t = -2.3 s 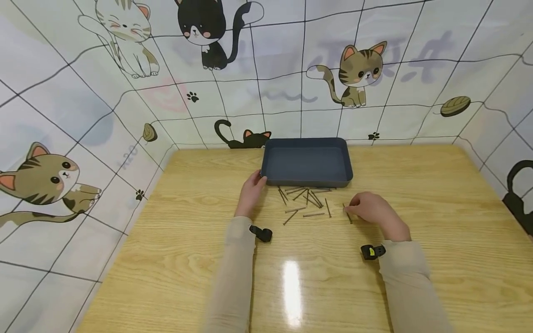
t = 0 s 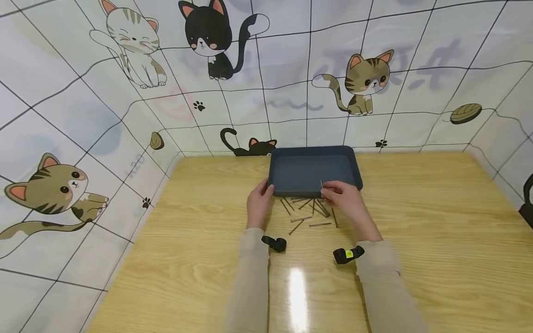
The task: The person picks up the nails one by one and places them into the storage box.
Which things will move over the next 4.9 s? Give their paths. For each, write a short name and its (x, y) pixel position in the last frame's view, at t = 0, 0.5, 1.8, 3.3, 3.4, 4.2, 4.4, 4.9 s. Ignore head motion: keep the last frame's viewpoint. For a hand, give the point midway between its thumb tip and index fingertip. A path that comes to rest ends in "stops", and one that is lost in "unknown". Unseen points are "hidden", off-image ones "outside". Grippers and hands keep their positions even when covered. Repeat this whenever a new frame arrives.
thin metal nail: (321, 188) (322, 177) (319, 181) stops
right hand: (326, 187) (323, 175) (323, 181) (328, 178) (327, 176) (323, 173) (323, 179) (328, 189)

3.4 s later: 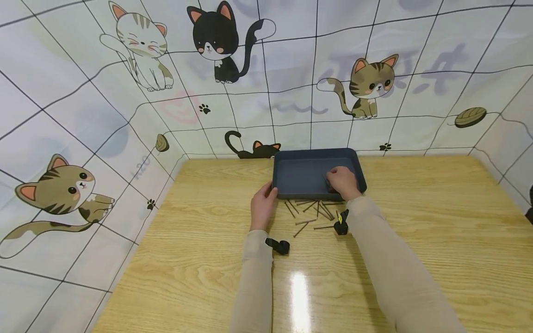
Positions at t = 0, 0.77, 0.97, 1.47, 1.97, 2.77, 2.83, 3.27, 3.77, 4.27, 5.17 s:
thin metal nail: (328, 211) (328, 211) (328, 211) (328, 211) (328, 211) (328, 211) (328, 211) (328, 211) (328, 210) (329, 210) (331, 199)
right hand: (332, 179) (328, 176) (328, 182) (333, 192) (332, 202) (333, 211) (333, 212) (333, 216) (332, 216) (333, 210) (334, 193)

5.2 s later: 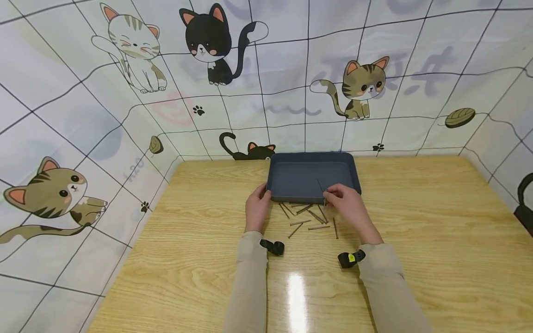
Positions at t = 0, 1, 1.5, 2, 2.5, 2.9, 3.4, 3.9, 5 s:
thin metal nail: (325, 199) (328, 181) (326, 178) (331, 178) stops
right hand: (328, 194) (333, 170) (331, 168) (335, 171) (335, 177) (338, 182) (338, 181) (336, 177) (337, 186)

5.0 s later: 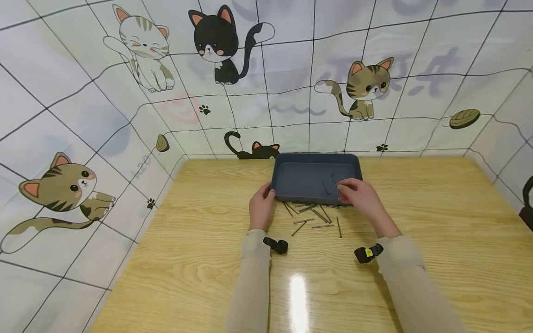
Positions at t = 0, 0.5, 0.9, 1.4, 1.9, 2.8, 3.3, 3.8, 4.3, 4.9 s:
thin metal nail: (339, 227) (339, 227) (339, 227) (339, 227) (339, 227) (340, 228) (339, 222) (339, 223) (339, 223) (340, 215)
right hand: (341, 186) (342, 193) (342, 203) (346, 217) (345, 220) (340, 227) (348, 226) (349, 227) (348, 228) (344, 217)

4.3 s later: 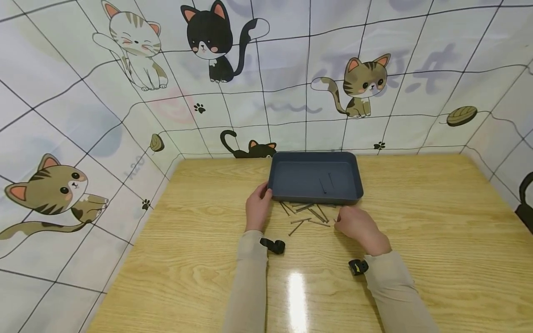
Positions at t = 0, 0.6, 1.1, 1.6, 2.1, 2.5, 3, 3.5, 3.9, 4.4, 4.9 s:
thin metal nail: (336, 222) (337, 214) (320, 205) (310, 186) (308, 169) (319, 171) (324, 175) (324, 176) hidden hidden hidden
right hand: (345, 227) (341, 216) (324, 209) (312, 188) (310, 167) (321, 166) (327, 171) (327, 173) (326, 172) (328, 173) (332, 178)

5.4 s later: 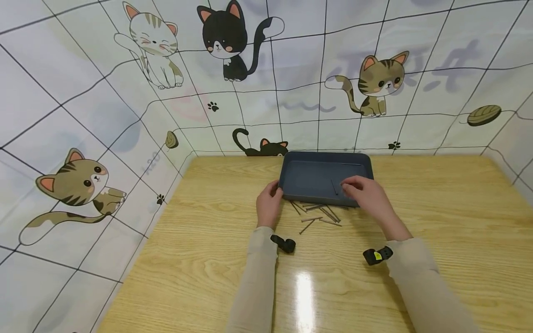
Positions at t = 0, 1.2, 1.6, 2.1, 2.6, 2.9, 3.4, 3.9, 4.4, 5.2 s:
right hand: (345, 185) (331, 214) (330, 218) (332, 223) (338, 222) (342, 222) (340, 219) (343, 221) (348, 221) (348, 220)

